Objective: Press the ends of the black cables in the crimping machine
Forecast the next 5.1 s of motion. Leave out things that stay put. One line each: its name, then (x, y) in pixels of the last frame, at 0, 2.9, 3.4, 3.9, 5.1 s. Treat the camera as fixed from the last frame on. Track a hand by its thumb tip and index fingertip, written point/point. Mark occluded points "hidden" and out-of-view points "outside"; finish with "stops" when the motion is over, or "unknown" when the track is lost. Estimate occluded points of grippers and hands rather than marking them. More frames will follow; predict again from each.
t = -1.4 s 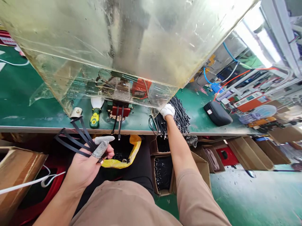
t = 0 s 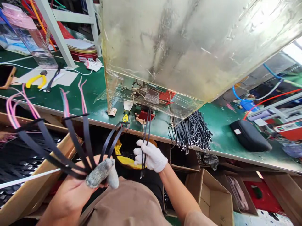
bunch of flat black cables with pink wire ends: hidden (111, 146) (115, 138) (135, 116) hidden
pair of black cables: (146, 141) (146, 123) (146, 123) (146, 120) hidden
pair of black cables: hidden hidden hidden (200, 132) (144, 144)
right hand: (143, 146)/(138, 144) (190, 130)/(190, 130) (188, 125)/(188, 125) (207, 119)/(209, 121) (141, 147)/(137, 146)

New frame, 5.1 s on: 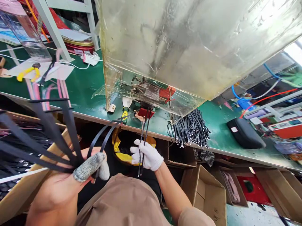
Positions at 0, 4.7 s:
pair of black cables: (143, 141) (144, 121)
right hand: (140, 144)/(136, 142) (201, 111)/(199, 115)

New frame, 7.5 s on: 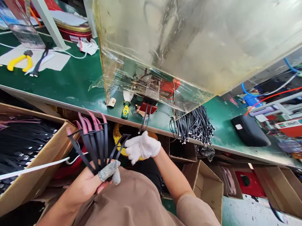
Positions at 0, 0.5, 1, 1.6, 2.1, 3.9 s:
bunch of flat black cables with pink wire ends: (96, 149) (119, 157) (91, 143) (112, 130) (108, 118) hidden
pair of black cables: (118, 148) (132, 154) (107, 133) (120, 122) hidden hidden
pair of black cables: hidden hidden hidden hidden (199, 122) (145, 122)
left hand: (117, 163)/(115, 179) (131, 171)/(125, 184) (115, 150)/(119, 155) (134, 142)/(129, 139) (139, 125)/(132, 127) unknown

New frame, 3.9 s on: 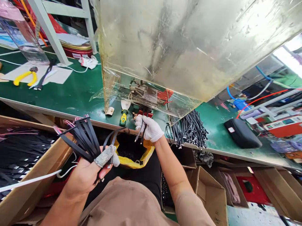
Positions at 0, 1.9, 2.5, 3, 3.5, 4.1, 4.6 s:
bunch of flat black cables with pink wire ends: hidden (102, 165) (111, 140) (111, 119) (137, 115) (118, 124) (87, 138)
pair of black cables: hidden (122, 159) (122, 136) hidden hidden hidden hidden
pair of black cables: (142, 129) (142, 122) (142, 122) (142, 122) (144, 121) (131, 126) (111, 133)
pair of black cables: hidden hidden hidden (193, 125) (193, 130) (148, 134) (141, 129)

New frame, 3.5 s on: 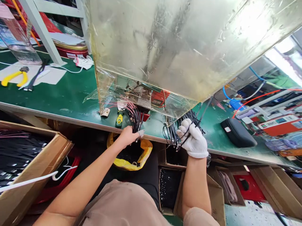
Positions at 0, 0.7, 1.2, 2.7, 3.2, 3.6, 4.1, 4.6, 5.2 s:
bunch of flat black cables with pink wire ends: (134, 116) (114, 125) (79, 141) (111, 164) (96, 173) (92, 150) (102, 138) (100, 118) (130, 119)
pair of black cables: (141, 122) (127, 127) (105, 135) (124, 159) (115, 172) (112, 141) (116, 130) hidden hidden
pair of black cables: (190, 131) (145, 135) (138, 130) (136, 124) (136, 124) (136, 124) (136, 124) (136, 124) (139, 122)
pair of black cables: hidden hidden hidden hidden hidden hidden hidden (190, 122) (184, 132)
right hand: (190, 124)/(189, 121) (143, 146)/(138, 145) (135, 119)/(135, 123) (132, 140)/(124, 144) (137, 140)/(139, 147) (164, 135)/(163, 139) (170, 125)/(172, 126) (192, 110)/(191, 112) (189, 120)/(190, 117)

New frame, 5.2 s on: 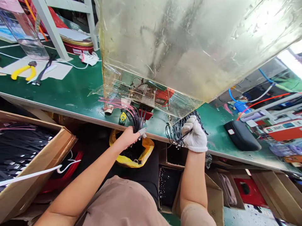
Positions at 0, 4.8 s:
bunch of flat black cables with pink wire ends: (133, 117) (107, 137)
pair of black cables: (142, 121) (122, 129)
pair of black cables: (187, 132) (147, 121)
left hand: (147, 130)/(144, 134) (135, 144)/(121, 155)
right hand: (193, 120)/(194, 118) (178, 126)/(181, 127)

